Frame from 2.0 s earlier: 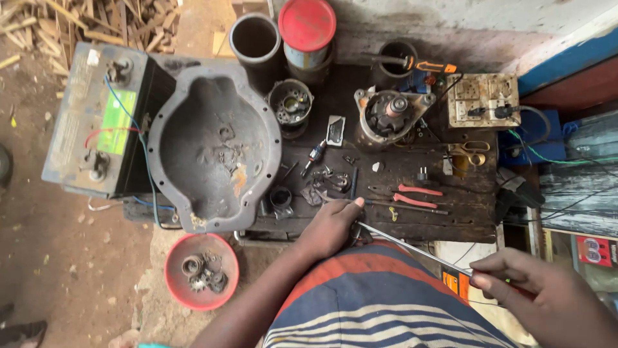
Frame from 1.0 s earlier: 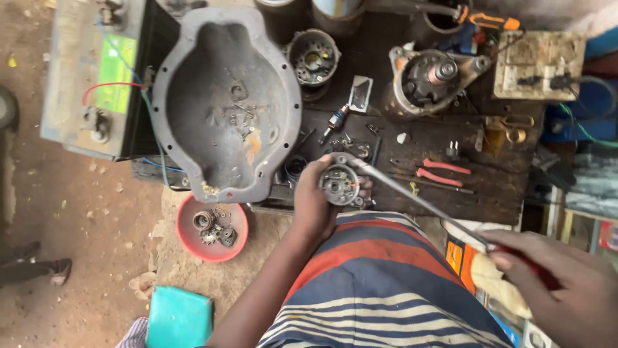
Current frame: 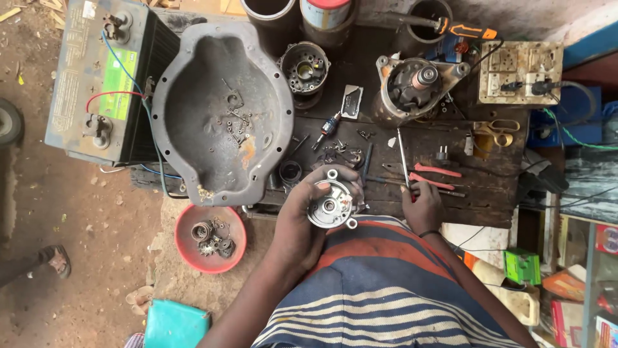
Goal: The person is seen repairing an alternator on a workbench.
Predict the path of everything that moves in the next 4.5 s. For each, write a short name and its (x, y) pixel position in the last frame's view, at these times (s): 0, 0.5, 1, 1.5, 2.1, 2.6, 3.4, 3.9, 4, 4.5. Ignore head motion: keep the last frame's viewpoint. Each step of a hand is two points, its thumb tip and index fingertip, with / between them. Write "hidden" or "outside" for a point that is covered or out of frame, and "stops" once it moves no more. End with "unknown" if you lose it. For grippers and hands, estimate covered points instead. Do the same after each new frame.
round metal end cover: (330, 204) (350, 198) (355, 204) (356, 203) (353, 203) (350, 206) (349, 207) (349, 209) (350, 209) (354, 215)
long red-handled screwdriver: (406, 169) (384, 173) stops
left hand: (323, 186)/(352, 176) (336, 176)/(361, 170) (347, 182)/(367, 178) (351, 183)/(371, 180) (344, 184)/(363, 176) (342, 184)/(360, 180) (341, 182)/(356, 181) (343, 181)/(357, 184) (344, 182)/(358, 185) (349, 188)/(355, 188)
right hand: (404, 188)/(414, 190) (389, 194)/(383, 183) (359, 210)/(368, 196) (356, 212)/(365, 196) (357, 205)/(363, 198) (355, 208)/(360, 205) (366, 217)/(357, 201) (363, 227)/(358, 214) (365, 229)/(354, 214) (371, 231)/(355, 213)

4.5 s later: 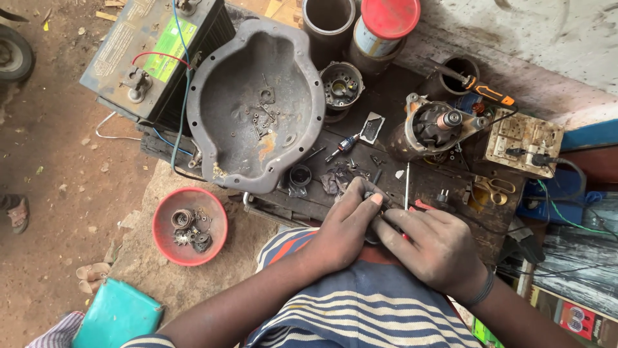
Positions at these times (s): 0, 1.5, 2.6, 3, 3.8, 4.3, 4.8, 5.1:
round metal end cover: (375, 223) (375, 218) (378, 209) (372, 206) (373, 215) (372, 221) (377, 222) (381, 225)
left hand: (376, 197)/(378, 200) (373, 193)/(381, 197) (363, 199)/(363, 188) (361, 207)/(362, 185) (362, 207)/(365, 189) (368, 192)/(377, 197) (374, 193)/(383, 195) (383, 198)/(387, 199)
right hand: (389, 240)/(379, 220) (382, 225)/(382, 217) (377, 210)/(385, 200) (371, 210)/(384, 202) (377, 214)/(387, 207) (376, 224)/(383, 218) (379, 223)/(385, 213) (381, 229)/(392, 222)

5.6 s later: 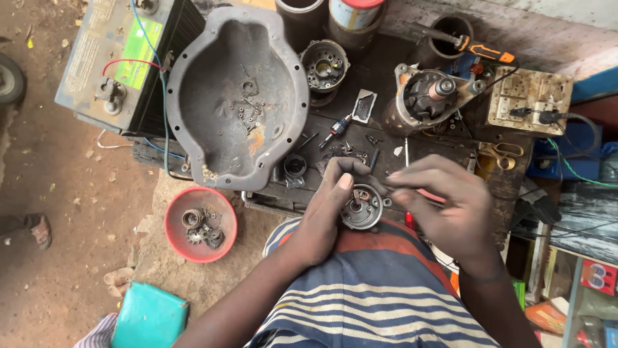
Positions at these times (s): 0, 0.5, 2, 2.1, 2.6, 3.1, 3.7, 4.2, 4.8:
round metal end cover: (360, 207) (381, 211) (373, 190) (377, 186) (367, 184) (373, 201) (375, 214) (337, 218) (326, 221)
small flat metal plate: (372, 140) (372, 140) (372, 140) (372, 140) (371, 141) (408, 181) (431, 223) (397, 181) (381, 142)
left hand: (346, 175)/(366, 173) (372, 188)/(388, 179) (385, 192)/(374, 173) (387, 186)/(378, 170) (375, 182)/(371, 166) (364, 181)/(364, 178) (367, 194)/(373, 189) (331, 196)/(339, 196) (313, 201)/(322, 199)
right hand: (390, 204)/(391, 188) (382, 217)/(391, 200) (432, 151)/(431, 152) (418, 154)/(418, 153) (379, 144)/(384, 138) (434, 170)/(431, 166) (467, 211)/(465, 193) (413, 183)/(412, 177) (394, 149)/(395, 143)

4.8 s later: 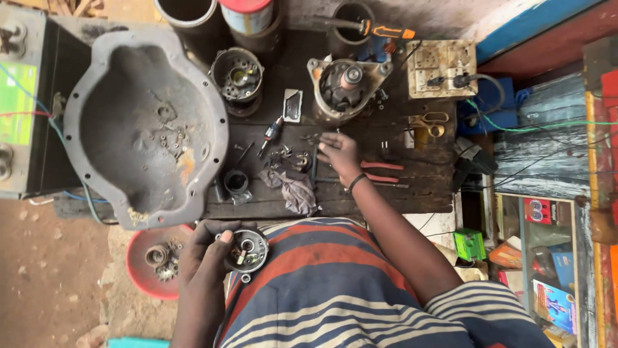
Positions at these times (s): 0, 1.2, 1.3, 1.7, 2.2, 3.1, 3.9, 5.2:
round metal end cover: (246, 251) (291, 248) (290, 249) (294, 246) (281, 259) (316, 250) (336, 223) (335, 216)
long red-handled screwdriver: hidden (360, 167) (354, 171) (347, 173) stops
small yellow insulator piece: (355, 184) (355, 184) (355, 184) (355, 184) (347, 187) (350, 197) (358, 209) (334, 206)
left hand: (226, 237)/(238, 230) (271, 236)/(280, 230) (271, 236)/(280, 231) (276, 231)/(283, 228) (261, 249)/(269, 239) (288, 250)/(293, 233) (312, 219)/(317, 201) (313, 206)/(320, 193)
right hand: (322, 145)/(322, 139) (364, 200)/(369, 195) (370, 199)/(373, 192) (356, 196)/(359, 194) (349, 193)/(354, 185) (364, 199)/(364, 185) (374, 208)/(370, 191) (340, 211)/(337, 200)

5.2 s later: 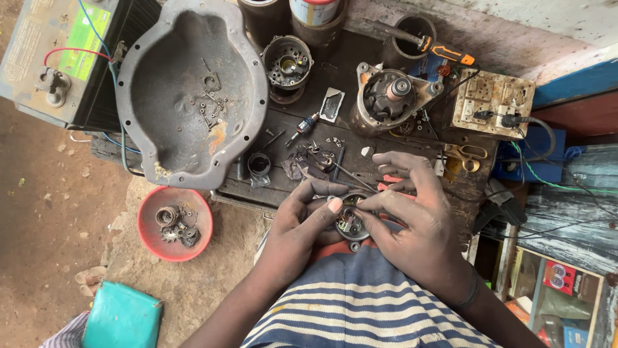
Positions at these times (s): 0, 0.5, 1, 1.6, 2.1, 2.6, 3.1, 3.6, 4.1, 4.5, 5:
round metal end cover: (354, 217) (356, 217) (354, 222) (323, 233) (295, 208) (343, 172) (353, 163) (354, 158) stops
small yellow insulator piece: (359, 205) (363, 208) (348, 223) (332, 239) hidden hidden hidden hidden hidden hidden hidden
left hand: (336, 201)/(344, 191) (337, 201)/(344, 191) (337, 209)/(342, 196) (302, 230)/(308, 212) (280, 216)/(278, 193) (335, 176)/(333, 162) (346, 166)/(342, 153) (350, 160)/(345, 147) (348, 160)/(343, 151) (302, 183)/(299, 178) (297, 190)/(297, 185)
right hand: (361, 214)/(362, 202) (393, 196)/(394, 187) (366, 221)/(358, 204) (396, 168)/(395, 167) (418, 121)/(419, 116) (415, 118)/(420, 115) (411, 126)/(417, 121) (435, 130)/(432, 129) (434, 134)/(428, 135) (425, 130)/(428, 130) (425, 126)/(430, 124)

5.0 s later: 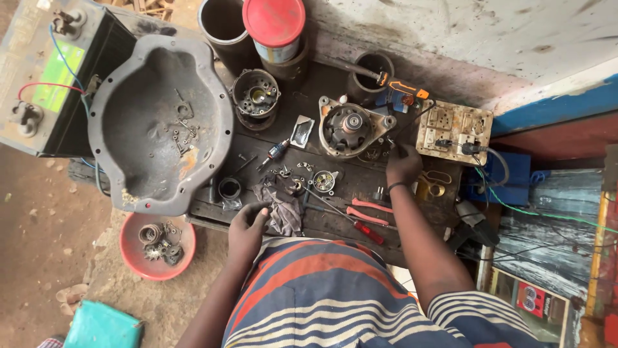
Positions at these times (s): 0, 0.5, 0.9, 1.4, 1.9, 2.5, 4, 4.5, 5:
terminal bolt with metal bracket: (392, 143) (392, 143) (358, 228) (390, 257) (376, 235) (364, 220) (377, 231) (373, 234) (384, 236)
left hand: (265, 211)/(267, 205) (270, 216)/(274, 211) (336, 226)/(344, 215) (383, 260)/(385, 259) (371, 231)/(379, 244) (361, 225)/(352, 219) (370, 231)/(374, 228) (364, 230)/(371, 229) (370, 235)/(379, 229)
right hand: (395, 145)/(400, 144) (393, 146)/(396, 146) (376, 231)/(375, 226) (403, 260)/(409, 253) (395, 239)/(397, 231) (412, 218)/(387, 200) (385, 246)/(393, 235) (380, 240)/(384, 235) (385, 240)/(389, 234)

